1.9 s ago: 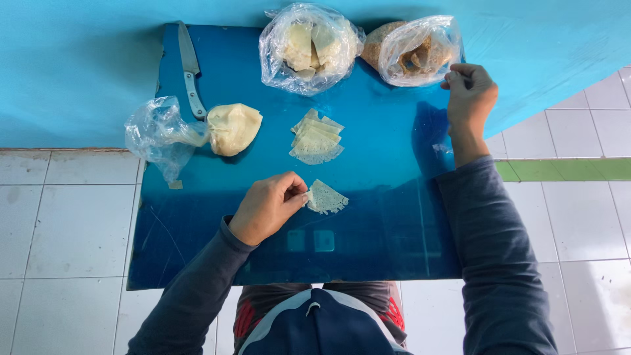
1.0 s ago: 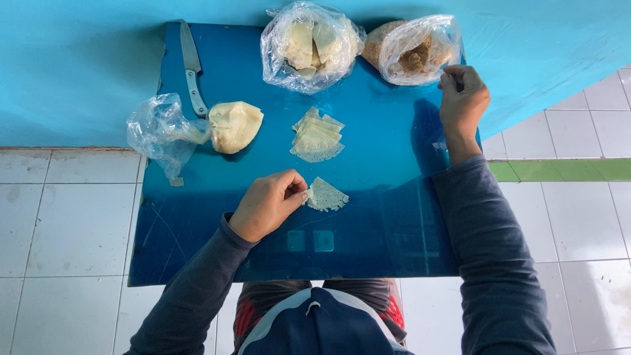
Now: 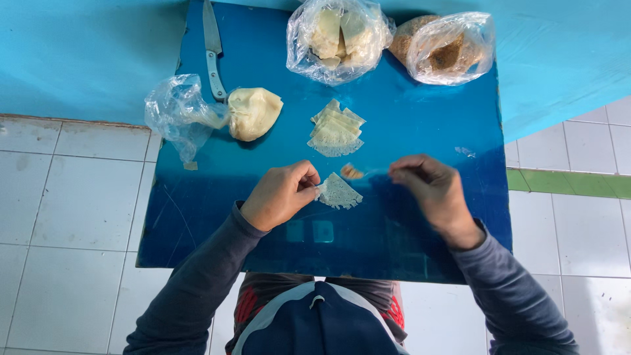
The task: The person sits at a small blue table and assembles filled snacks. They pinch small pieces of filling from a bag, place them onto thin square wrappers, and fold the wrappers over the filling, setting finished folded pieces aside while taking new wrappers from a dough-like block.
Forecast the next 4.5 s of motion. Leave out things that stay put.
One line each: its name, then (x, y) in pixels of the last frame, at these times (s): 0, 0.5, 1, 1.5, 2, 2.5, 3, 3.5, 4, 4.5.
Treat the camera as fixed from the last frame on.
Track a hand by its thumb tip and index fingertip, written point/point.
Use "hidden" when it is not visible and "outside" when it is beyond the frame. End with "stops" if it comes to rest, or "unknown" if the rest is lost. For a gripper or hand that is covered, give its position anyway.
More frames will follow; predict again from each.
small clear plastic spoon: (369, 173) (354, 188) (358, 186) (456, 105) (458, 80) stops
left hand: (321, 191)/(315, 184) (319, 190)/(314, 183) (320, 189)/(315, 183) (322, 184)/(318, 182) (325, 187)/(324, 180) (326, 196)/(326, 187) (331, 201)/(330, 192) (330, 202)/(330, 192) (334, 211)/(330, 194) (330, 204)/(331, 194)
right hand: (399, 175)/(396, 168) (376, 195)/(376, 189) (382, 191)/(380, 186) (487, 117)/(489, 110) (432, 117)/(436, 94) (356, 201)/(356, 190) (359, 203)/(358, 192) (354, 197)/(351, 188) (339, 203)/(339, 190) (337, 215)/(335, 199)

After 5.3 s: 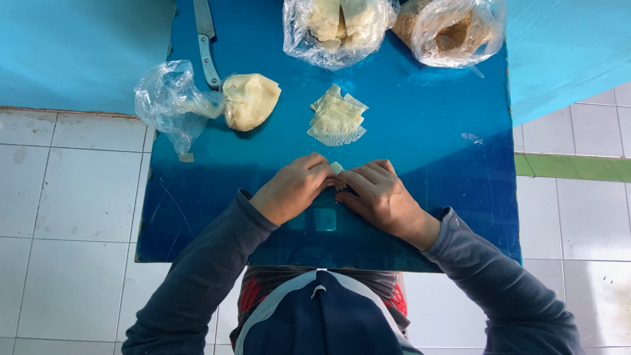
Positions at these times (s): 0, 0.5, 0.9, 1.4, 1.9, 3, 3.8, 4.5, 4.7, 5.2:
thin fan-shaped wrapper: (336, 173) (335, 175) (336, 176) (336, 170) (334, 170) (331, 169) (331, 157) (348, 148) (506, 172) hidden
left hand: (331, 186)/(328, 177) (332, 184)/(329, 176) (335, 178)/(327, 169) (331, 188)/(325, 179) (333, 179)/(330, 173) (328, 168)/(325, 165) (326, 155)/(326, 147) (339, 159)/(334, 142) (327, 150)/(320, 133) (311, 134)/(303, 126)
right hand: (341, 198)/(338, 178) (341, 179)/(340, 175) (338, 179)/(340, 174) (337, 185)/(336, 177) (338, 186)/(340, 177) (339, 175)/(339, 167) (347, 169)/(334, 141) (348, 153)/(351, 143) (505, 189)/(514, 184) (450, 215)/(448, 217)

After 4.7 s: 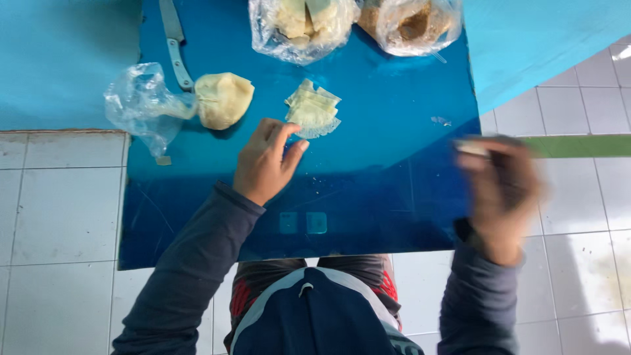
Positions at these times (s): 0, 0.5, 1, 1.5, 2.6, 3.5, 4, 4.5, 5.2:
thin fan-shaped wrapper: hidden hidden hidden (313, 114) (320, 160) (323, 167) stops
small clear plastic spoon: (430, 48) (430, 48) (430, 48) (430, 48) (430, 48) (431, 36) (431, 35) (434, 37) (337, 160)
left hand: (304, 143)/(296, 127) (288, 130)/(279, 122) (287, 129)/(279, 125) (295, 128)/(287, 127) (307, 149)/(315, 148) (304, 170)/(300, 163) (303, 172)/(300, 167) (303, 170)/(298, 165) (301, 169)/(292, 162)
right hand: (473, 165)/(480, 159) (432, 200)/(430, 202) (565, 200)/(555, 208) (316, 156)/(317, 135) (326, 167)/(323, 160) (434, 34)/(437, 28) (443, 33)/(439, 31) (446, 39)/(443, 35) (362, 162)/(359, 156)

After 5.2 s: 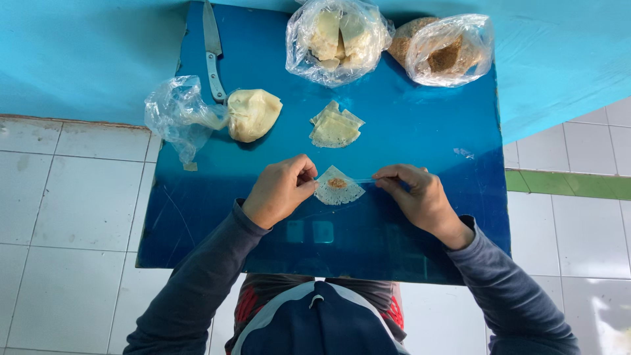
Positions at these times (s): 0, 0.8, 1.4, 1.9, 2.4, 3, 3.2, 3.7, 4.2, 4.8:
small clear plastic spoon: (356, 181) (365, 171) (464, 78) stops
left hand: (318, 185)/(311, 178) (319, 187)/(311, 181) (323, 177)/(320, 172) (328, 188)/(325, 179) (327, 192)/(326, 184) (329, 198)/(332, 186) (331, 203)/(333, 190) (331, 199)/(331, 188) (326, 192)/(326, 183) (330, 200)/(325, 187)
right hand: (380, 185)/(377, 178) (395, 179)/(392, 172) (459, 89)/(473, 71) (359, 196)/(360, 186) (355, 194)/(350, 184) (341, 201)/(338, 190) (349, 209)/(338, 193) (343, 201)/(337, 189) (341, 189)/(340, 182) (336, 192)/(336, 186)

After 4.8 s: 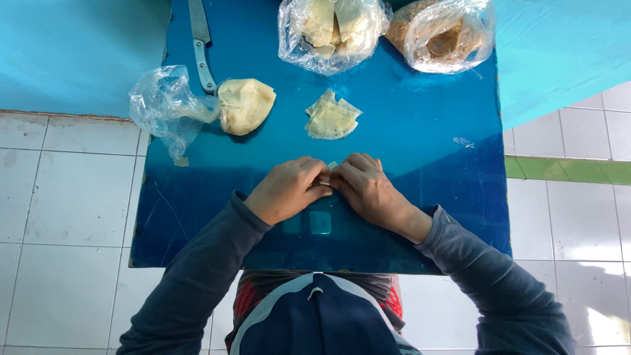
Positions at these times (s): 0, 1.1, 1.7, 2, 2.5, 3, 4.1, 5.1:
thin fan-shaped wrapper: (329, 177) (330, 169) (329, 164) (329, 159) (333, 158) (330, 169) (331, 170) (332, 165)
left hand: (328, 193)/(322, 179) (328, 172)/(321, 168) (324, 166)/(321, 160) (323, 165)/(323, 154) (328, 165)/(323, 155) (329, 170)/(325, 165) (330, 173)/(325, 167) (328, 165)/(323, 160)
right hand: (333, 185)/(333, 178) (334, 176)/(335, 169) (337, 178)/(335, 156) (331, 178)/(330, 143) (335, 165)/(335, 154) (332, 176)/(335, 168) (334, 177)/(335, 169) (275, 97)/(273, 80)

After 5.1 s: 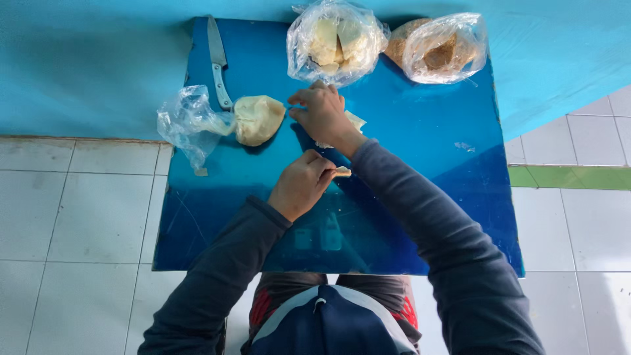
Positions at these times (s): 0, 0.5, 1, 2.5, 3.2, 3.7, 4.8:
left hand: (335, 173)/(330, 169) (335, 173)/(332, 169) (334, 173)/(329, 170) (333, 171)/(326, 170) (334, 169)/(326, 165) (336, 171)/(333, 167) (301, 140)/(301, 130)
right hand: (285, 111)/(282, 96) (272, 109)/(277, 101) (307, 142)/(306, 129) (342, 178)/(343, 171) (352, 173)/(339, 153) (342, 176)/(342, 164) (452, 238)/(447, 228)

